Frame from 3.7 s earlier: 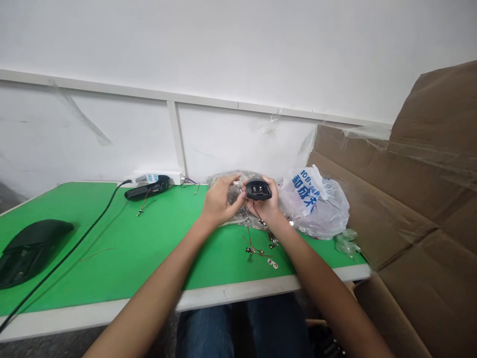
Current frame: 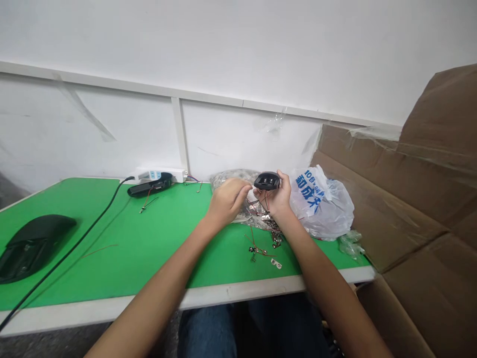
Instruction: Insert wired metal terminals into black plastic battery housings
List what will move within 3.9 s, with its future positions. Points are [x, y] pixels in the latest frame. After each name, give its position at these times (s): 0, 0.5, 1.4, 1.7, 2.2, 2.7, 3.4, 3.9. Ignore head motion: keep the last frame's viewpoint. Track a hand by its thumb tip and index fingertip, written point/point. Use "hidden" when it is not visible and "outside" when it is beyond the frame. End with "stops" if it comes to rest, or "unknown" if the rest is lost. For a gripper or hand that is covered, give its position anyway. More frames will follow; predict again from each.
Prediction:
black plastic battery housing with wired terminals: [267, 181] [280, 176] [268, 187] [269, 188] [267, 189] [268, 189] [264, 184] [258, 190]
left hand: [249, 189]/[253, 189] [255, 197]/[247, 198] [260, 204]/[246, 202] [261, 204]/[248, 201] [263, 207]/[245, 205] [263, 209]/[242, 206] [256, 194]/[253, 179] [247, 193]/[254, 178]
right hand: [277, 170]/[267, 175] [292, 169]/[280, 173] [278, 169]/[266, 173] [282, 169]/[270, 172] [280, 169]/[269, 172] [279, 170]/[269, 172] [272, 171]/[263, 176] [263, 174]/[255, 183]

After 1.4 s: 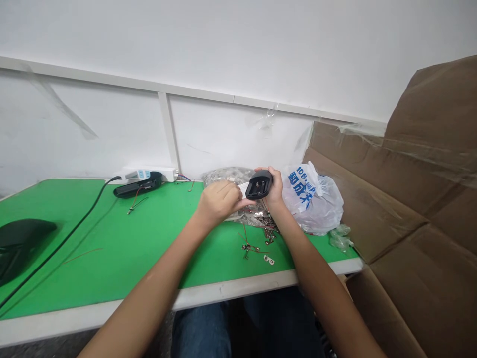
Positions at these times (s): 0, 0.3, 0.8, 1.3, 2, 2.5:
black plastic battery housing with wired terminals: [259, 185] [261, 186] [259, 187] [260, 187] [256, 182] [249, 188]
left hand: [251, 202]/[237, 200] [252, 202]/[239, 200] [254, 205]/[236, 203] [255, 207]/[234, 205] [247, 192]/[245, 177] [238, 191]/[245, 176]
right hand: [270, 166]/[258, 171] [273, 166]/[261, 169] [271, 167]/[261, 170] [270, 168]/[260, 170] [263, 169]/[255, 174] [254, 171]/[247, 181]

